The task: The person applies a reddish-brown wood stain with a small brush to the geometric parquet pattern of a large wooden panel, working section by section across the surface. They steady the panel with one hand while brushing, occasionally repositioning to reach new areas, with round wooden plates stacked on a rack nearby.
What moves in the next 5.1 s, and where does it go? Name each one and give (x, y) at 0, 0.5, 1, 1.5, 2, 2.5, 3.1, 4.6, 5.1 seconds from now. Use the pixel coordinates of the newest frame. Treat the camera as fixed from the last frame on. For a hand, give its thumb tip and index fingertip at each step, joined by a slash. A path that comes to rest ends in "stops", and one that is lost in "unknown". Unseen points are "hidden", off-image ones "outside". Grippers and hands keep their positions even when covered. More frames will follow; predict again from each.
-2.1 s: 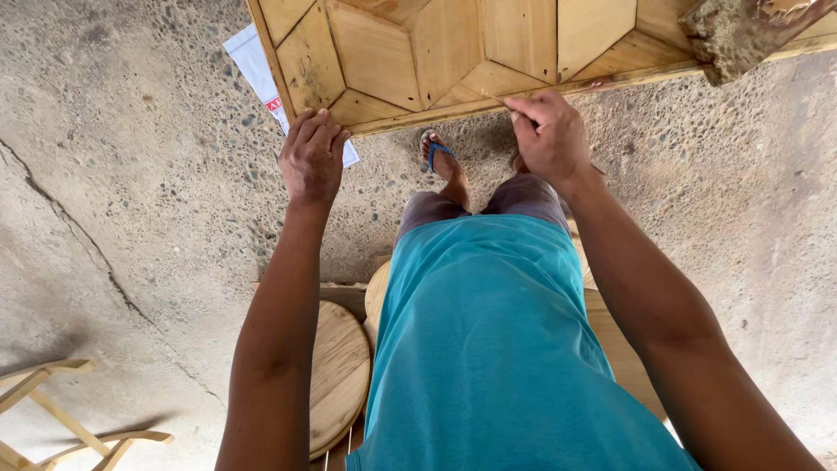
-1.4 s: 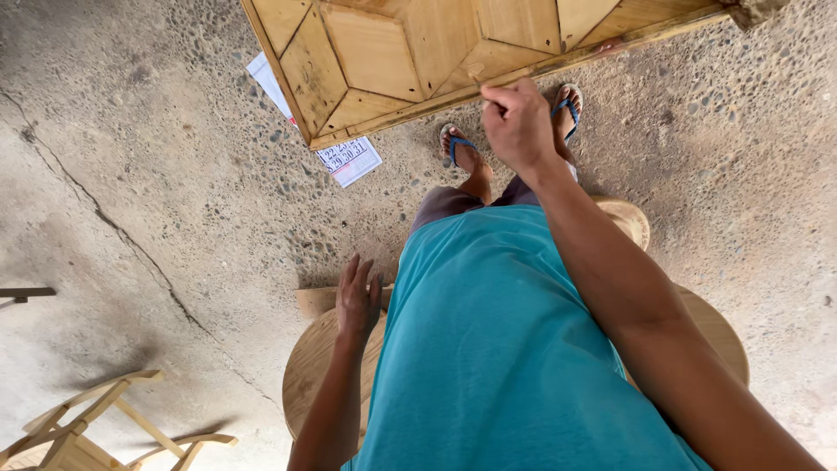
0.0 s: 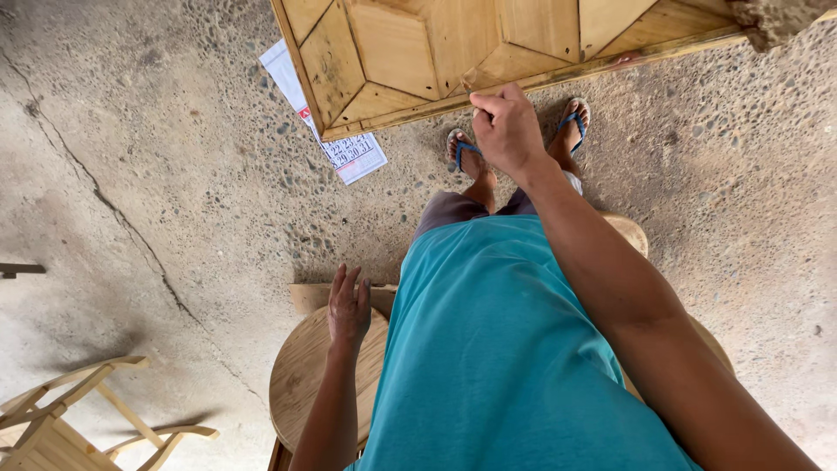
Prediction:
thin metal blade applicator: (500, 119) (498, 127) (559, 100) (589, 62) (581, 83) (577, 78) (599, 82) outside outside
left hand: (366, 281)/(357, 268) (364, 275)/(356, 263) (374, 288)/(368, 278) (370, 269)/(363, 259) (371, 277)/(363, 267) (368, 275)/(359, 265) (366, 273)/(360, 263) (580, 297)/(568, 296) (680, 299)/(662, 300)
right hand: (481, 109)/(476, 95) (476, 113)/(467, 103) (546, 95)/(542, 83) (548, 54)/(534, 47) (550, 66)/(538, 62) (532, 65)/(521, 60) (555, 68)/(544, 70) outside outside

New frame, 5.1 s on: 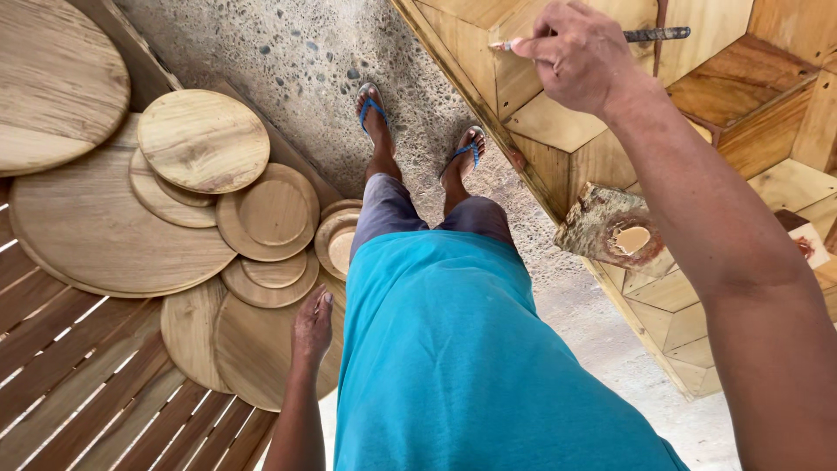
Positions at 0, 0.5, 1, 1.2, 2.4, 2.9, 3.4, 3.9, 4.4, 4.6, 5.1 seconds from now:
thin metal blade applicator: (591, 39) (590, 48) (579, 38) (577, 38) (577, 43) (574, 44) (632, 86) (596, 279) (601, 267) (618, 276) (599, 319)
left hand: (328, 295)/(322, 287) (332, 297)/(326, 288) (330, 295)/(324, 287) (330, 297)/(324, 288) (330, 293)/(326, 286) (330, 292)/(326, 284) (330, 260)/(324, 248) (378, 161)/(377, 151) (305, 178)/(305, 172) (340, 217)/(338, 212) (341, 265)/(338, 258)
right hand: (541, 49)/(523, 57) (549, 41)/(529, 44) (536, 35)/(517, 47) (527, 47)/(511, 56) (536, 39)/(516, 44) (527, 47)/(509, 48) (621, 96)/(620, 75) (594, 268)/(600, 258) (595, 260)/(601, 246) (612, 269)/(615, 252) (592, 284)/(596, 273)

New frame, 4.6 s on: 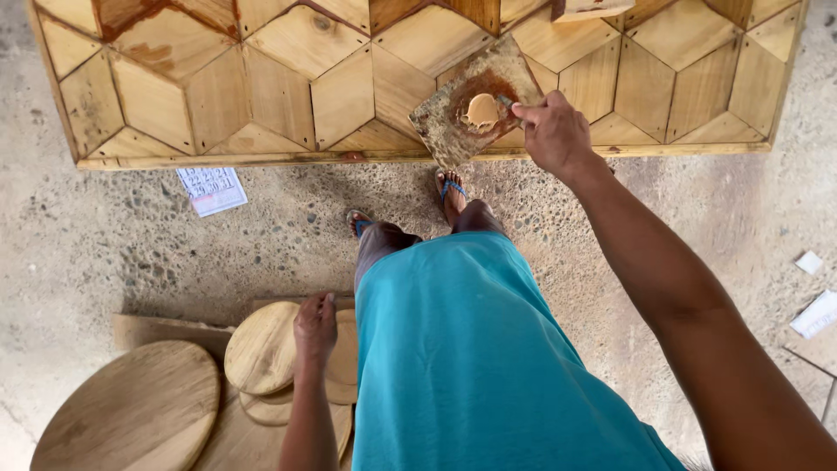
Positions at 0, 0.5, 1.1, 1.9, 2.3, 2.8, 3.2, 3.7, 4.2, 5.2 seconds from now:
thin metal blade applicator: (539, 123) (559, 165) (504, 147) (338, 164) (329, 174) (341, 181) (350, 189) (339, 164) (330, 73) (345, 55)
left hand: (329, 295)/(329, 294) (367, 327)/(365, 325) (373, 332)/(370, 330) (225, 381)/(228, 380) (194, 369)/(199, 366) (188, 377)/(194, 377) (183, 372)/(190, 371) (219, 371)/(226, 370) (348, 353)/(351, 353) (443, 346)/(447, 346)
right hand: (526, 124)/(515, 112) (519, 150)/(511, 140) (493, 150)/(482, 138) (306, 156)/(301, 148) (298, 164)/(292, 157) (314, 172)/(303, 164) (331, 180)/(319, 169) (311, 154)/(304, 147) (322, 94)/(311, 102) (324, 86)/(320, 98)

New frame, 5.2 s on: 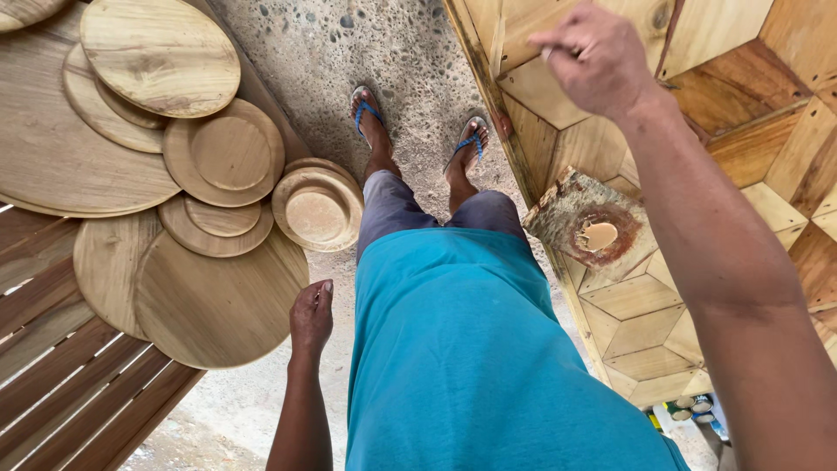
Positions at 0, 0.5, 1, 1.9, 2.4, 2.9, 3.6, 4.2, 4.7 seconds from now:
thin metal blade applicator: (599, 65) (588, 81) (592, 55) (584, 23) (588, 36) (593, 41) (576, 106) (581, 92) (582, 108)
left hand: (328, 284)/(328, 282) (330, 284)/(331, 284) (332, 285)/(333, 284) (331, 282)/(333, 280) (333, 278)/(333, 277) (335, 280)/(336, 278) stops
right hand: (552, 49)/(535, 48) (539, 82)/(524, 88) (540, 60)/(525, 64) (553, 20)/(533, 15) (561, 36)/(543, 35) (549, 42)/(521, 45) (555, 90)/(541, 76) (540, 75)/(523, 70) (541, 81)/(528, 80)

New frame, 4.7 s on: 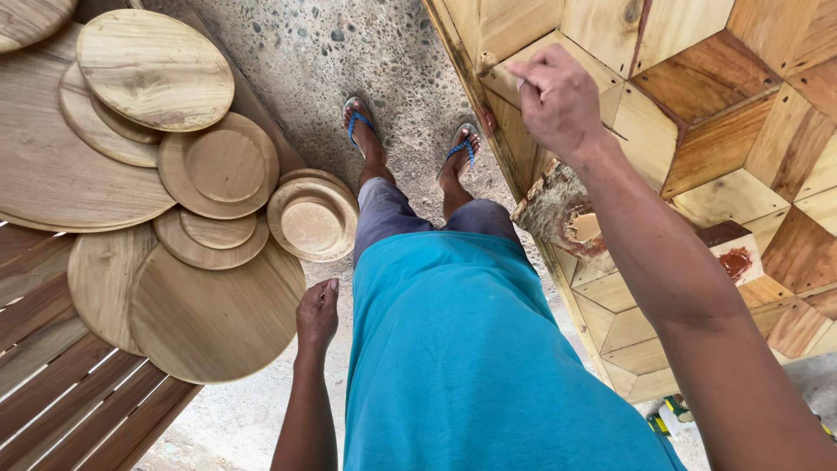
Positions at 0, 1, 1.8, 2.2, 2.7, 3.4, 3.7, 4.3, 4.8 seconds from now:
thin metal blade applicator: (562, 102) (562, 86) (560, 87) (556, 93) (556, 103) (574, 277) (555, 274) (561, 120) (571, 68)
left hand: (334, 282)/(334, 281) (334, 282)/(333, 282) (334, 284)/(335, 284) (335, 285)/(335, 284) (336, 273)/(337, 270) (500, 233)/(560, 169) (491, 229)/(550, 165) (423, 204)/(424, 163) (310, 281)/(290, 269)
right hand: (522, 77)/(510, 77) (524, 64)/(517, 57) (522, 70)/(512, 69) (520, 80)/(508, 77) (521, 84)/(511, 79) (569, 274)/(579, 260) (548, 259)/(556, 247) (552, 118)/(557, 98) (547, 29)/(542, 14)

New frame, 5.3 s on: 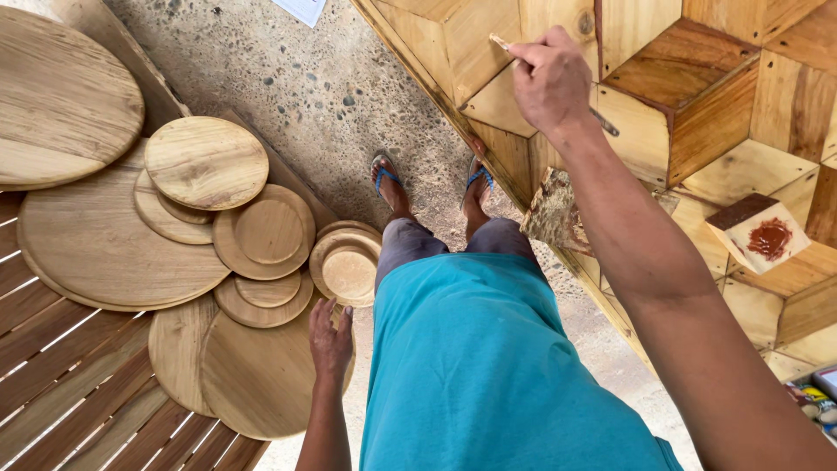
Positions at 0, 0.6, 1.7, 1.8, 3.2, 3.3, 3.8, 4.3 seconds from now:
thin metal blade applicator: (555, 85) (544, 77) (536, 71) (532, 65) outside (489, 3) outside (681, 213)
left hand: (348, 310)/(333, 300) (350, 308)/(337, 299) (354, 299)/(341, 289) (355, 296)/(342, 285) (375, 260)/(347, 235) (373, 260)/(344, 236) (459, 216)/(440, 206) unknown
right hand: (520, 59)/(512, 54) (523, 64)/(516, 61) (520, 69)/(516, 56) (515, 62)/(511, 49) outside outside outside (682, 214)/(685, 197)

